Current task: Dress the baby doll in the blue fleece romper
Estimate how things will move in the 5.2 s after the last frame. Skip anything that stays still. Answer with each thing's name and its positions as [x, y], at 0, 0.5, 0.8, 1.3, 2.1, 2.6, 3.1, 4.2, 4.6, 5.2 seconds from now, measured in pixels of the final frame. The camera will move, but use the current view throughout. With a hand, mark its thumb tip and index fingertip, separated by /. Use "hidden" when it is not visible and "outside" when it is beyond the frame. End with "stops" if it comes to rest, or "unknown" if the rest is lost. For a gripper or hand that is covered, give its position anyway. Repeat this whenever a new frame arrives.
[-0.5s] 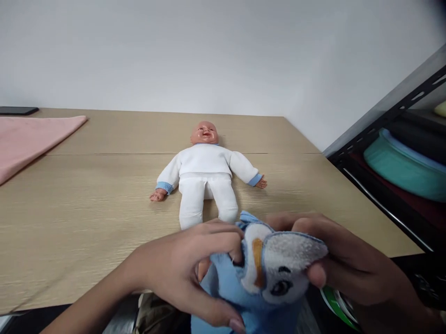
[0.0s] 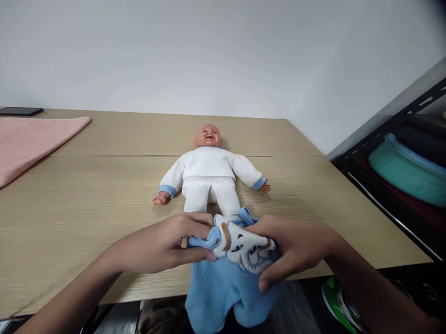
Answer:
blue fleece romper: [230, 276] [216, 268] [217, 280] [215, 258] [221, 253] [211, 260] [207, 263] [210, 256] [210, 253] [214, 238]
right hand: [259, 296]/[249, 266] [238, 279]/[232, 268] [236, 279]/[225, 274] [217, 267]/[213, 253] [225, 231]/[210, 240] [221, 284]/[202, 258] unknown

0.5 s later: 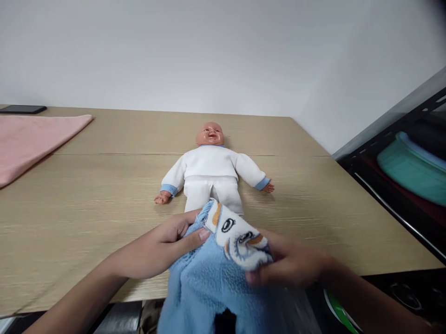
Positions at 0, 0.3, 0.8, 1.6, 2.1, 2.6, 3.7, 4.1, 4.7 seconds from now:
blue fleece romper: [217, 274] [218, 286] [217, 263] [223, 257] [213, 264] [208, 266] [212, 258] [211, 255] [215, 240]
left hand: [215, 231]/[230, 234] outside/[222, 266] [193, 239]/[211, 217] [191, 259]/[211, 253] [213, 299]/[214, 244] [194, 266]/[200, 250] [186, 261]/[184, 222] [190, 256]/[185, 222] [185, 240]/[180, 230]
right hand: [241, 285]/[235, 273] [239, 285]/[227, 280] [219, 273]/[215, 257] [227, 235]/[212, 243] [223, 290]/[203, 263] unknown

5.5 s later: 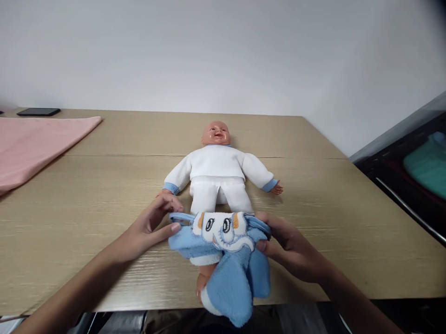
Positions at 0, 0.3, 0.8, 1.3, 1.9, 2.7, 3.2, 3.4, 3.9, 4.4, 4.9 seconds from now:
blue fleece romper: [226, 254] [236, 258] [249, 253] [245, 251] [249, 240] [249, 257] [250, 258] [249, 252] [245, 244] [246, 238] [232, 235]
left hand: [180, 224]/[182, 212] [230, 272]/[232, 225] [251, 263]/[243, 243] [243, 257]/[238, 252] [251, 266]/[251, 261] [233, 253]/[241, 237] [237, 251]/[248, 228] [241, 248]/[246, 227] [235, 256]/[245, 239] [259, 254]/[252, 234] [208, 249]/[205, 236]
right hand: [255, 244]/[246, 230] [251, 236]/[251, 234] [267, 221]/[245, 213] [264, 238]/[244, 229] [265, 245]/[254, 224] [261, 260]/[251, 248] [262, 270]/[254, 250] [255, 266]/[254, 253] [265, 255]/[269, 236] [273, 248]/[261, 216] [260, 201]/[257, 202]

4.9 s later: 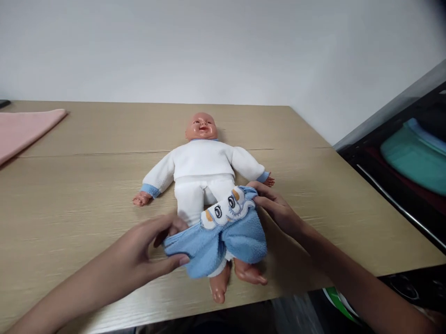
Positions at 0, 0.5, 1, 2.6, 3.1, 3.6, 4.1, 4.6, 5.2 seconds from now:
baby doll in white clothes: [204, 174] [204, 174] [204, 174] [210, 167] [212, 177] [208, 176] [207, 176] [206, 177] [203, 176]
blue fleece romper: [220, 237] [212, 217] [213, 200] [216, 194] [219, 205] [215, 202] [214, 204] [209, 203] [204, 202]
left hand: [192, 255]/[190, 240] [173, 195]/[173, 197] [182, 164]/[178, 172] [181, 183]/[174, 180] unknown
right hand: [249, 197]/[245, 198] [227, 178]/[229, 182] [226, 161]/[228, 165] unknown

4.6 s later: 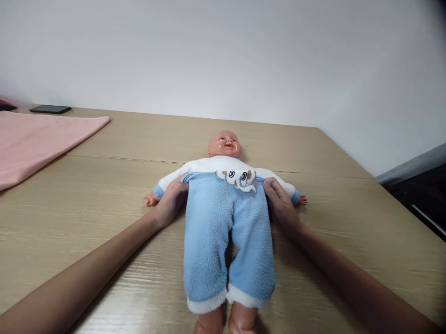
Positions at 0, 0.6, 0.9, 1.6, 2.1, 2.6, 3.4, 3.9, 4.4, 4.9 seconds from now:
baby doll in white clothes: [226, 197] [223, 195] [223, 195] [227, 196] [220, 193] [219, 194] [221, 191] [220, 191] [219, 190] [214, 191]
blue fleece romper: [229, 227] [223, 225] [222, 224] [213, 213] [209, 210] [216, 220] [223, 223] [223, 223] [225, 223] [219, 220]
left hand: [195, 187]/[191, 187] [191, 173]/[187, 174] [184, 172]/[185, 172] [175, 173]/[175, 171] [173, 188]/[167, 179] [175, 158]/[175, 163] [192, 163]/[189, 164] [191, 166]/[188, 167] [182, 185]/[178, 176] [180, 195]/[186, 190]
right hand: [262, 182]/[258, 189] [259, 185]/[257, 179] [267, 186]/[270, 179] [174, 175]/[171, 177] [198, 161]/[184, 153] [185, 167]/[181, 171] [194, 158]/[195, 163] [194, 162]/[199, 164] [208, 157]/[202, 158] [208, 163]/[217, 170]

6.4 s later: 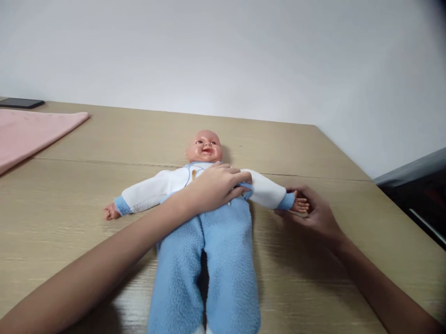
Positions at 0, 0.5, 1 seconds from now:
left hand: [248, 190]/[245, 188] [250, 204]/[253, 203] [250, 180]/[242, 180]
right hand: [274, 209]/[281, 194] [244, 194]/[256, 190] [250, 196]/[250, 197]

